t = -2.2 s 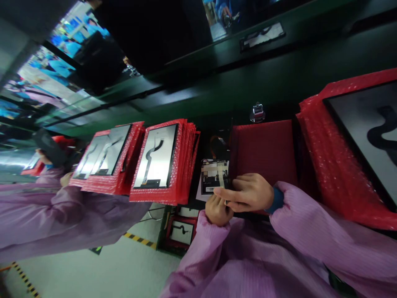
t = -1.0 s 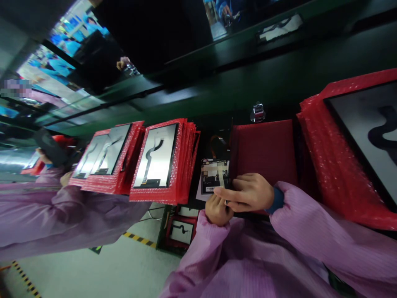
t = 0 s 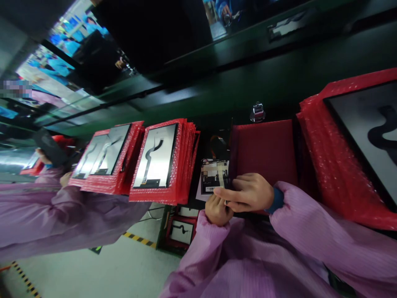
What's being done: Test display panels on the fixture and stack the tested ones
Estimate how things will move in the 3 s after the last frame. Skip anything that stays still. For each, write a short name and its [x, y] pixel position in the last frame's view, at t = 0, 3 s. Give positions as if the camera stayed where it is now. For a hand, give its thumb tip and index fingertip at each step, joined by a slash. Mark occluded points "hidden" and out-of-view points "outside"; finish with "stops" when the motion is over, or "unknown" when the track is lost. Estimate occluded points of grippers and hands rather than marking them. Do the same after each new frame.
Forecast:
display panel with flex cable: [231, 157] [221, 156]
left hand: [228, 199]/[230, 197] [207, 143]/[217, 129]
right hand: [229, 205]/[212, 190] [225, 173]/[225, 141]

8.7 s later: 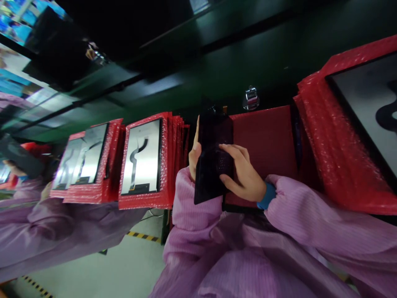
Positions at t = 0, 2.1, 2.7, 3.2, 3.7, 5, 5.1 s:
display panel with flex cable: [212, 153] [214, 150] [215, 149] [221, 153] [232, 149] [257, 155] [257, 155]
right hand: [223, 174]/[221, 145] [216, 196]/[207, 173] [211, 212]/[197, 190] [215, 204]/[202, 191] [224, 197]/[219, 193] [229, 153]/[227, 156] [228, 154]/[228, 157]

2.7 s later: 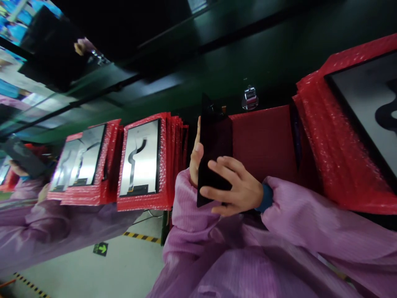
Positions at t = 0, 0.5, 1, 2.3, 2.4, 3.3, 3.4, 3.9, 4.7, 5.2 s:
display panel with flex cable: [214, 149] [220, 154] [231, 149] [256, 155] [256, 155] [256, 155] [256, 155] [256, 155] [258, 183] [248, 180]
red bubble wrap sleeve: [262, 151] [262, 151] [262, 151] [262, 151] [262, 151] [262, 151] [262, 151] [258, 164] [262, 207] [250, 198]
right hand: [211, 213]/[196, 191] [214, 205]/[202, 192] [224, 198]/[219, 194] [228, 153]/[227, 156] [227, 154]/[227, 157] [239, 134]/[235, 141] [252, 123]/[246, 122] [271, 108]/[265, 110] [336, 100]/[322, 111] [274, 131]/[267, 125]

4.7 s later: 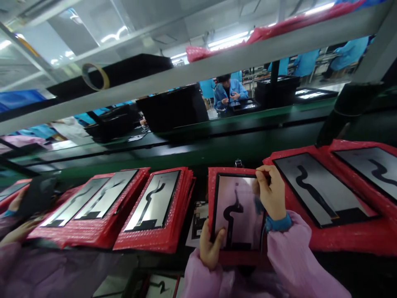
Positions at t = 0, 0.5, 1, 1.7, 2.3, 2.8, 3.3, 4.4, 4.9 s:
display panel with flex cable: [239, 212] [235, 215] [238, 217] [235, 213] [162, 67] outside [196, 111] outside [213, 46]
red bubble wrap sleeve: [238, 217] [235, 221] [238, 224] [236, 221] [189, 148] outside [206, 153] outside [220, 45]
left hand: [221, 227]/[216, 217] [216, 229]/[210, 215] [220, 236]/[216, 215] [218, 232]/[214, 213] [138, 136]/[141, 110] [143, 0]/outside [171, 141]/[172, 137] outside/[172, 4] [194, 43]/[199, 46]
right hand: [258, 170]/[257, 173] [245, 181]/[244, 179] [248, 184]/[250, 184] [245, 184]/[247, 181] [255, 177]/[246, 177] [251, 178]/[244, 182] [271, 114]/[232, 120] [262, 137]/[263, 122] [262, 138]/[268, 121]

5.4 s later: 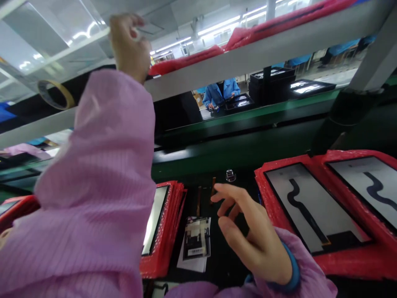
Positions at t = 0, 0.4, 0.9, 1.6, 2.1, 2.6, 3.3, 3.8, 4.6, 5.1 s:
display panel with flex cable: [307, 205] [307, 205] [307, 205] [297, 216] [241, 233] [236, 230] [237, 226] [231, 226] stops
red bubble wrap sleeve: [306, 210] [306, 210] [302, 208] [297, 221] [242, 237] [237, 232] [238, 228] [233, 225] stops
blue marker pen: hidden hidden hidden hidden hidden [258, 215] [246, 243] [232, 272] [255, 269] [248, 270]
right hand: [221, 221]/[216, 189] [239, 262]/[229, 260] [304, 258]/[299, 250] [303, 282]/[312, 273] [274, 266]/[272, 252] [255, 252]/[252, 234] [253, 213]/[259, 209] [221, 271]/[222, 277] [240, 252]/[245, 262] [236, 255]/[242, 269]

